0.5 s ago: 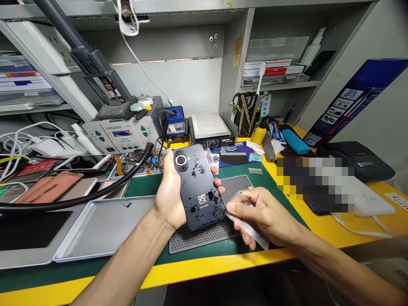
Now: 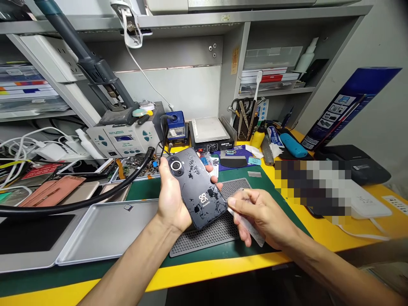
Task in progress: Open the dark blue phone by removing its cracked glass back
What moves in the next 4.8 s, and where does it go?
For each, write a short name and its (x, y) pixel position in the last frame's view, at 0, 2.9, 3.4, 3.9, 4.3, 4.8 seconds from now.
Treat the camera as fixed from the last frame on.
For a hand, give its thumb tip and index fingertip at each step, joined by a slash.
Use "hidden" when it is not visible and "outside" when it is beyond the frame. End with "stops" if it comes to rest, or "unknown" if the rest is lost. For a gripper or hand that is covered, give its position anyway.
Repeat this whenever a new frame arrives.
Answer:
translucent plastic pry sheet: (251, 229) (250, 256) (244, 259) (219, 209) stops
left hand: (167, 159)/(203, 159) (177, 168)/(196, 168) unknown
right hand: (226, 198)/(237, 216) (215, 220)/(228, 230) (202, 218)/(215, 224) (205, 207)/(215, 217) (201, 204)/(213, 214) (204, 207)/(213, 218)

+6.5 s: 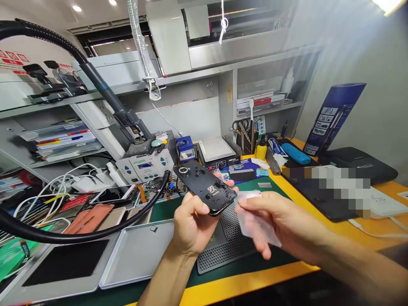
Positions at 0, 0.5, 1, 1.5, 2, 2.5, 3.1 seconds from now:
dark blue phone with cracked back: (205, 186) (202, 184) (205, 184) (208, 186) (207, 188) (212, 191) (216, 192)
translucent plastic pry sheet: (257, 223) (246, 223) (260, 223) (251, 247) (248, 239) (254, 242) (259, 240)
left hand: (208, 209)/(213, 175) (223, 217)/(214, 180) (209, 210)/(213, 180) (213, 212)/(218, 178) (209, 179)/(223, 178) (215, 183)/(230, 184) (221, 185)/(234, 187)
right hand: (239, 199)/(239, 223) (237, 198)/(231, 217) (239, 203)/(242, 226) (235, 213)/(229, 239) (235, 202)/(236, 235) (241, 204)/(253, 250) (242, 203)/(257, 245)

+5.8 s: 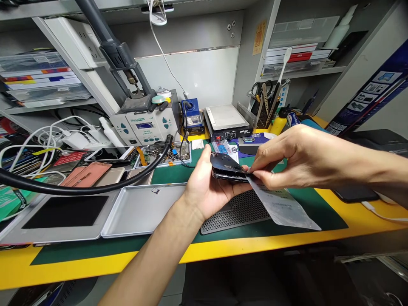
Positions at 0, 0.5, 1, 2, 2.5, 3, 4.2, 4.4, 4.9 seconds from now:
dark blue phone with cracked back: (228, 167) (229, 168) (228, 168) (235, 160) (241, 160) (242, 164) (248, 173) (248, 174) (248, 178)
translucent plastic pry sheet: hidden (281, 203) (281, 200) (286, 199) (284, 201) (285, 207) (292, 196) (292, 195) (292, 192)
left hand: (209, 147)/(244, 151) (212, 147)/(247, 150) (215, 148)/(242, 152) (226, 145)/(250, 155) (222, 145)/(263, 156) (225, 147)/(259, 157) (233, 153)/(269, 174) (233, 153)/(269, 174) (238, 155)/(268, 181)

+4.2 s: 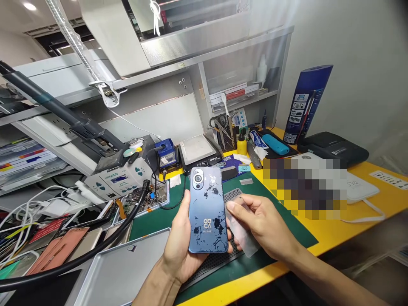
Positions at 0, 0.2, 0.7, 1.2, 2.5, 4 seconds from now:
dark blue phone with cracked back: (208, 210) (209, 210) (211, 214) (210, 217) (210, 213) (202, 229)
translucent plastic pry sheet: (242, 229) (245, 227) (249, 224) (254, 221) hidden (233, 215)
left hand: (193, 192)/(226, 207) (193, 192)/(227, 206) (197, 194)/(232, 211) (199, 195)/(232, 214) (198, 188)/(229, 198) (197, 195)/(225, 215)
right hand: (226, 201)/(231, 221) (228, 200)/(232, 220) (231, 194)/(235, 211) (233, 192)/(232, 206) unknown

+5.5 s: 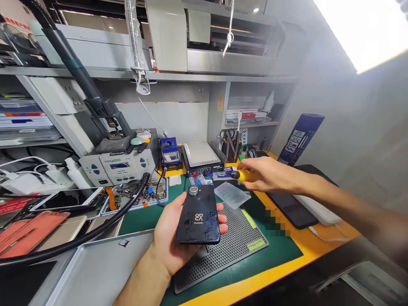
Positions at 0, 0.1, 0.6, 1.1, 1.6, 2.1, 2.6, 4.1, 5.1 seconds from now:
dark blue phone with cracked back: (200, 214) (200, 216) (201, 218) (200, 218) (199, 217) (181, 208) (174, 205) (224, 237) (223, 241)
translucent plastic pry sheet: (232, 195) (232, 195) (232, 195) (232, 195) (232, 195) (221, 188) (217, 184) (267, 227) (272, 235)
small yellow squeeze bottle: (245, 175) (244, 180) (237, 178) (237, 175) (235, 171) (241, 162) (245, 160) stops
left hand: (192, 195)/(217, 201) (192, 194)/(219, 203) (190, 193)/(217, 203) (192, 194)/(217, 203) (192, 195)/(216, 202) (179, 192)/(200, 194) (179, 192)/(201, 196) (230, 246)/(244, 259) (228, 253)/(247, 240)
right hand: (244, 181)/(240, 172) (247, 186)/(240, 179) (244, 177)/(239, 178) (241, 175)/(239, 175) (243, 171)/(239, 172) (242, 160)/(245, 157) (242, 157)/(242, 161) (248, 210)/(249, 224) (249, 219)/(257, 236)

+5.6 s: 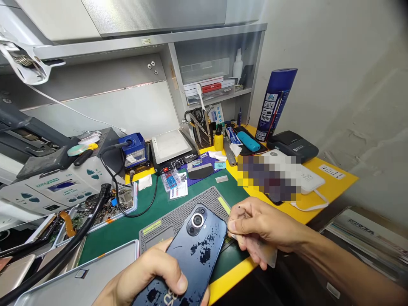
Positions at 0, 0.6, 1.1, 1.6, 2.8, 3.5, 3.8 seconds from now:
dark blue phone with cracked back: (188, 259) (188, 258) (193, 255) (190, 258) (179, 258) (169, 275) (168, 273)
translucent plastic pry sheet: (256, 246) (248, 235) (245, 235) (250, 236) (238, 228) hidden hidden
left hand: (183, 280)/(213, 267) (186, 275)/(210, 260) (196, 272)/(217, 256) (189, 282)/(216, 255) (187, 233)/(213, 265) (165, 200)/(194, 220) (156, 200)/(194, 229)
right hand: (226, 228)/(239, 238) (225, 223)/(233, 230) (222, 210)/(231, 225) (228, 222)/(241, 232) (217, 198)/(222, 223) outside/(138, 265) outside/(134, 286)

